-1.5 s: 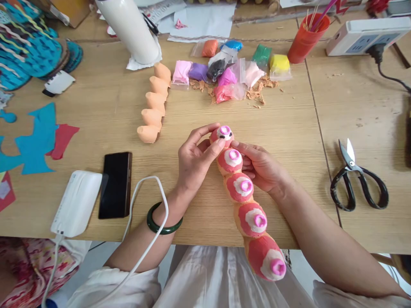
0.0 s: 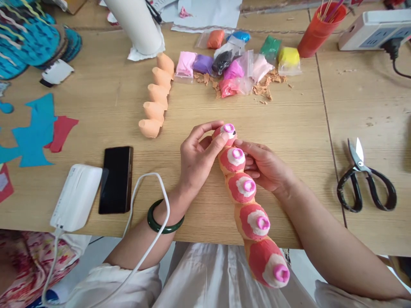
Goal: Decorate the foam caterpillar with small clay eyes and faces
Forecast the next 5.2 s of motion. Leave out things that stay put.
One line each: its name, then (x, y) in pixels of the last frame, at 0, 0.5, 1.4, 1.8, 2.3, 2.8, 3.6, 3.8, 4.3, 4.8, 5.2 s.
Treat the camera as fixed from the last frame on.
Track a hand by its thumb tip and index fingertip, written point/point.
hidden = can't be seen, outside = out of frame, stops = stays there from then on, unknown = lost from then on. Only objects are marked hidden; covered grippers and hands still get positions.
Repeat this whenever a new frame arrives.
pink decorated foam caterpillar: (243, 187) (250, 184) (245, 187) (241, 188) (240, 188) (242, 186) (241, 185) (242, 185) (243, 185) (237, 182) (231, 177)
left hand: (229, 131)/(222, 125) (225, 131)/(224, 124) (224, 129)/(224, 124) (227, 131)/(223, 124) (223, 132)/(223, 126) (224, 133)/(225, 124) (231, 135)/(227, 120) (232, 134)/(227, 120) (232, 133)/(227, 119) (233, 139)/(229, 118) (230, 138)/(230, 120)
right hand: (230, 140)/(241, 152) (234, 140)/(250, 152) (233, 140)/(244, 152) (232, 140)/(243, 152) (230, 140)/(240, 152) (231, 139)/(243, 152) (234, 137)/(248, 150) (235, 138)/(249, 150) (236, 137)/(249, 151) (235, 135)/(245, 148) (235, 141)/(233, 139)

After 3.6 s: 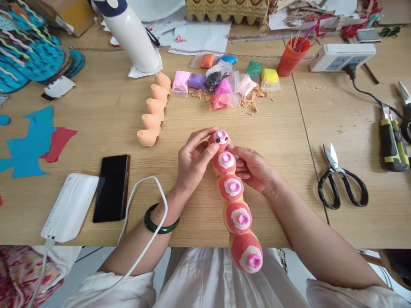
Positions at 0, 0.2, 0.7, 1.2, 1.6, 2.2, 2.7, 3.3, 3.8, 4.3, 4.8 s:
pink decorated foam caterpillar: (231, 187) (232, 187) (232, 187) (227, 185) (223, 181) (223, 178) stops
tiny black clay piece: hidden hidden hidden hidden hidden (243, 138) (238, 143) (231, 150) stops
left hand: (221, 143)/(217, 130) (221, 142)/(217, 129) (221, 141)/(218, 129) (222, 146)/(219, 128) (221, 145)/(221, 129) (207, 138)/(212, 129) (229, 154)/(235, 150) (228, 150)/(231, 149) (229, 154)/(232, 148) (229, 153)/(230, 148) (229, 153)/(234, 145)
right hand: (223, 144)/(237, 156) (224, 145)/(238, 155) (225, 144)/(237, 156) (224, 142)/(234, 154) (226, 148)/(225, 146) (242, 140)/(244, 130) (229, 146)/(222, 134) (231, 140)/(224, 139) (230, 145)/(235, 155) stops

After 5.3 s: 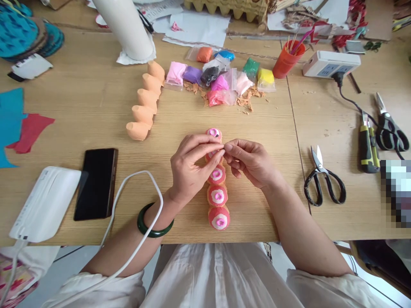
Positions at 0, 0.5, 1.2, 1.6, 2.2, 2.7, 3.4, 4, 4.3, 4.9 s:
tiny black clay piece: (223, 146) (223, 146) (223, 146) (223, 146) (218, 140) (219, 142) hidden hidden hidden hidden
right hand: (223, 144)/(228, 156) (223, 144)/(229, 157) (224, 142)/(229, 155) (223, 143)/(228, 155) (237, 132)/(233, 138) (230, 138)/(228, 150) (228, 141)/(227, 152) (228, 139)/(226, 154) (227, 144)/(227, 156) (226, 142)/(228, 157)

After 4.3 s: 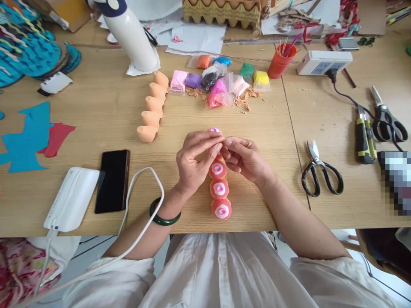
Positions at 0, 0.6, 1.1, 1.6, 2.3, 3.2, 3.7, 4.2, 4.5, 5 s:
left hand: (219, 146)/(228, 137) (218, 145)/(221, 142) (219, 145)/(217, 145) (225, 149)/(221, 146) (221, 147)/(224, 142) (223, 146)/(227, 140) (218, 145)/(222, 134) (217, 143)/(220, 137) (218, 144)/(221, 138) (218, 144)/(223, 138)
right hand: (224, 139)/(225, 151) (223, 137)/(226, 152) (221, 141)/(223, 150) (224, 145)/(223, 153) (224, 137)/(228, 148) (224, 140)/(225, 150) (225, 134)/(225, 143) (222, 136)/(220, 141) (221, 138)/(222, 144) (222, 136)/(225, 144)

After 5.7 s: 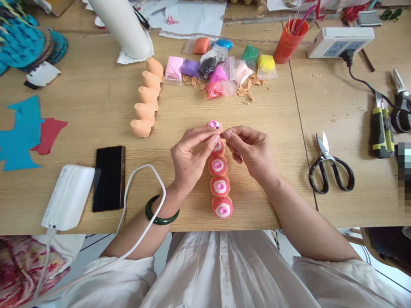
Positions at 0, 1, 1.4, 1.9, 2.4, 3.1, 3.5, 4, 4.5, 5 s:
left hand: (219, 138)/(222, 132) (218, 138)/(221, 132) (216, 135)/(219, 131) (216, 138)/(220, 132) (216, 139)/(226, 129) (215, 137)/(223, 126) (219, 138)/(224, 134) (218, 137)/(223, 134) (205, 129)/(210, 121) (209, 136)/(200, 116)

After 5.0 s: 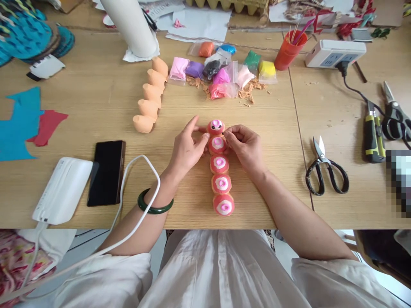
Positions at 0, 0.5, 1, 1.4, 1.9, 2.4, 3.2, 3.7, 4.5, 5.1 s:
pink decorated foam caterpillar: (220, 164) (218, 168) (222, 174) (223, 175) (222, 176) (222, 176) (217, 173) (220, 176) (213, 173) (209, 172)
left hand: (211, 135)/(202, 116) (220, 132)/(217, 132) (223, 133)/(222, 133) (223, 133)/(222, 133) (223, 133)/(221, 135) (223, 134)/(220, 137) (224, 130)/(223, 134) (221, 134)/(225, 128) (219, 129)/(218, 132) (223, 132)/(220, 132)
right hand: (220, 129)/(226, 137) (225, 126)/(229, 134) (224, 130)/(229, 135) (223, 128)/(230, 135) (222, 128)/(232, 135) (224, 128)/(231, 135) (226, 124)/(226, 122) (221, 128)/(220, 126) (222, 129)/(230, 142) (220, 130)/(223, 138)

